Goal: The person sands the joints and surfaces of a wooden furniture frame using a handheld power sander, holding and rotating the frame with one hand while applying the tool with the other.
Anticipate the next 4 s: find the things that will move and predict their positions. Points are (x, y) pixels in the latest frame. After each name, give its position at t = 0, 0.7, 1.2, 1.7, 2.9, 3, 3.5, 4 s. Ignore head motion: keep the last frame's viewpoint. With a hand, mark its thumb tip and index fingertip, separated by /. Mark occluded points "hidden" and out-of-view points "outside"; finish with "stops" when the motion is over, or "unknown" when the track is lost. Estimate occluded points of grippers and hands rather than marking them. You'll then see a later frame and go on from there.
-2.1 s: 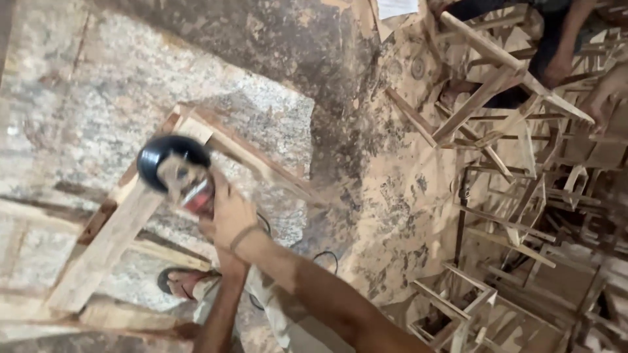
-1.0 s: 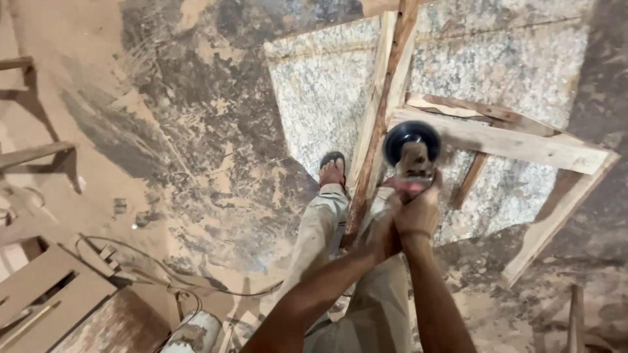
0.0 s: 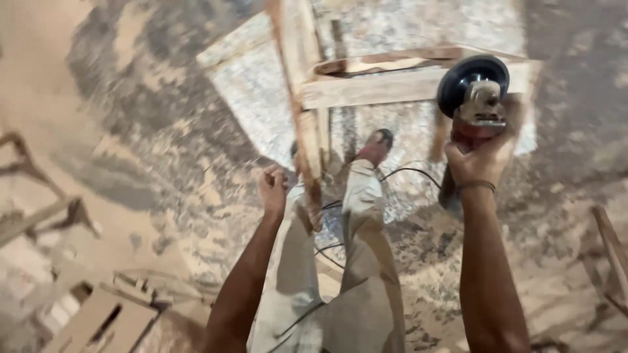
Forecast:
red power sander with black disc: (478, 113) (436, 247) (447, 275) (401, 194) (405, 191) (444, 205) (410, 181) (474, 201)
pale wooden chair frame: (392, 93) (382, 73) (359, 60) (359, 94) stops
left hand: (281, 171)/(278, 165) (338, 95)/(329, 66) (348, 85)/(332, 70) (382, 255)/(381, 232) (421, 258)/(410, 230) (448, 267)/(438, 244) (433, 252)/(420, 230) (467, 261)/(460, 245)
right hand: (447, 136)/(489, 115) (413, 257)/(441, 258) (426, 274)/(445, 253) (389, 210)/(424, 184) (393, 209)/(432, 190) (424, 220)/(467, 206) (401, 202)/(436, 186) (453, 211)/(492, 201)

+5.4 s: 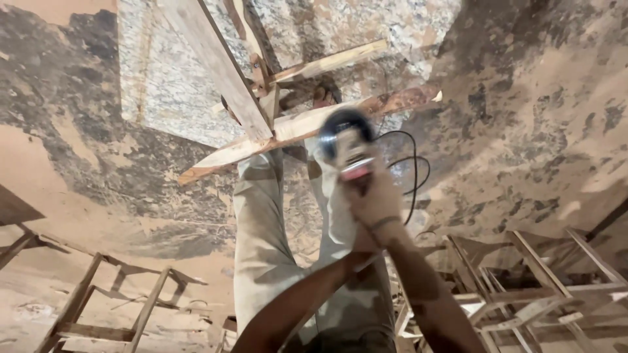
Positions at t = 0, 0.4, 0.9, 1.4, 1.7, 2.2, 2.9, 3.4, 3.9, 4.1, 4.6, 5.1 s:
red power sander with black disc: (354, 162) (412, 156) (344, 201) (316, 213) (319, 238) (262, 213) (219, 236) (244, 205) (200, 251) (256, 236) (271, 229) (265, 236)
left hand: (407, 237)/(390, 205) (409, 232)/(390, 197) (375, 276)/(358, 248) (364, 289)/(346, 264) (351, 317)/(338, 285) (305, 280)/(304, 277) (247, 310)/(246, 286) (265, 286)/(263, 264) (270, 296)/(271, 278) (306, 299)/(300, 277) (321, 297)/(312, 275) (315, 303)/(308, 273)
right hand: (356, 183)/(380, 149) (387, 180)/(435, 155) (332, 227)/(365, 190) (322, 238)/(341, 194) (317, 259)/(340, 218) (274, 233)/(289, 188) (233, 252)/(241, 211) (260, 221)/(279, 178) (210, 278)/(200, 239) (251, 268)/(260, 227) (280, 257)/(291, 211) (272, 262)/(281, 217)

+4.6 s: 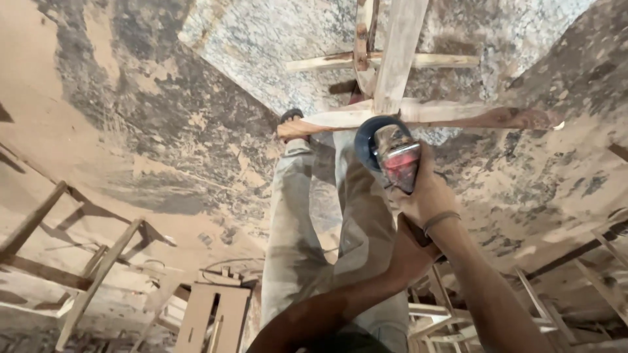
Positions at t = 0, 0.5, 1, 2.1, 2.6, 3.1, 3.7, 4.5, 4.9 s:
red power sander with black disc: (395, 159) (391, 163) (385, 160) (438, 99) (431, 151) (323, 108) (311, 131) (457, 135) (472, 144)
pale wooden chair frame: (392, 59) (392, 59) (392, 59) (392, 59) (392, 59) (392, 59) (392, 59) (392, 59) outside
left hand: (455, 240)/(425, 220) (452, 244)/(426, 216) (438, 239)/(413, 214) (479, 182)/(447, 169) (458, 236)/(439, 206) (358, 193)/(340, 162) (342, 212)/(329, 176) (335, 130)/(334, 114) outside
right hand: (399, 192)/(432, 142) (394, 194)/(426, 143) (384, 192)/(416, 143) (433, 133)/(476, 83) (415, 179)/(462, 139) (320, 140)/(357, 91) (308, 163)/(344, 114) (434, 158)/(449, 147) (454, 153)/(464, 146)

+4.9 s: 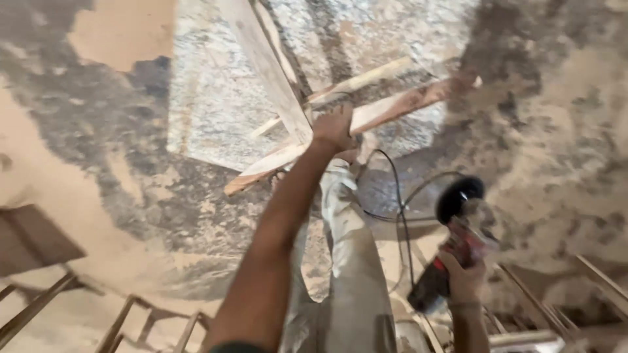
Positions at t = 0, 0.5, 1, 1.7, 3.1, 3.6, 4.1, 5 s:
red power sander with black disc: (461, 238) (475, 216) (501, 198) (523, 196) (383, 117) (374, 34) (379, 116) outside
pale wooden chair frame: (289, 78) (253, 54) (244, 78) (178, 95) (334, 129) stops
left hand: (355, 139)/(349, 109) (311, 141)/(313, 116) (267, 181)/(270, 172) (295, 77)/(274, 76) (344, 248)/(339, 241) (344, 228)/(341, 223) (353, 243)/(349, 236) (334, 236)/(332, 232)
right hand: (445, 253)/(456, 241) (460, 222)/(473, 216) (482, 209)/(492, 198) (503, 212)/(519, 188) (403, 142)/(396, 97) (391, 70)/(399, 30) (400, 131)/(391, 87) (397, 37)/outside

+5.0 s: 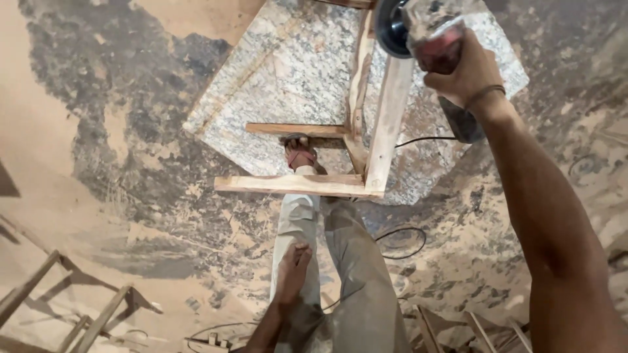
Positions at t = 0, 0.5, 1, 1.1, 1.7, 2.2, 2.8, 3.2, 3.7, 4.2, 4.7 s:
red power sander with black disc: (437, 41) (445, 42) (360, 195) (337, 228) (275, 245) (230, 248) (223, 245) (261, 248) (319, 231) (355, 230) (281, 226)
left hand: (309, 251)/(307, 245) (310, 248)/(308, 243) (350, 284)/(343, 265) (364, 296)/(354, 270) (307, 306)/(302, 287) (260, 309)/(251, 275) (255, 312)/(249, 277) (279, 319)/(274, 281) (331, 299)/(327, 269) (367, 296)/(363, 282) (302, 296)/(302, 284)
right hand: (431, 81)/(455, 46) (439, 77)/(465, 41) (369, 224)/(382, 188) (338, 255)/(356, 214) (269, 271)/(287, 234) (223, 275)/(242, 233) (222, 282)/(247, 240) (246, 276)/(278, 239) (301, 253)/(340, 221) (340, 250)/(379, 223) (270, 258)/(306, 223)

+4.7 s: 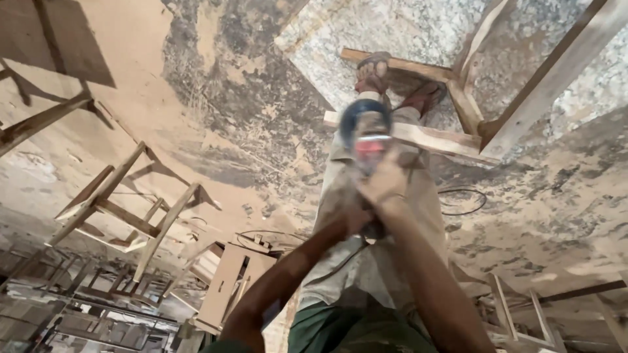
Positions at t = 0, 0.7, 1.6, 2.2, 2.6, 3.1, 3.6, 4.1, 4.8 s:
red power sander with black disc: (369, 144) (446, 140) (398, 121) (495, 129) (502, 116) (504, 113) (451, 120) (460, 113) (460, 71)
left hand: (379, 213)/(378, 203) (454, 209)/(451, 191) (416, 187)/(410, 158) (507, 204)/(499, 186) (517, 192)/(512, 176) (521, 185)/(516, 163) (463, 186)/(456, 173) (448, 178)/(447, 151) (456, 135)/(455, 122)
right hand: (359, 173)/(399, 143) (434, 162)/(476, 140) (387, 149)/(426, 121) (491, 142)/(499, 140) (495, 128)/(508, 127) (495, 129)/(507, 130) (450, 135)/(461, 125) (452, 131)/(463, 125) (457, 96)/(496, 70)

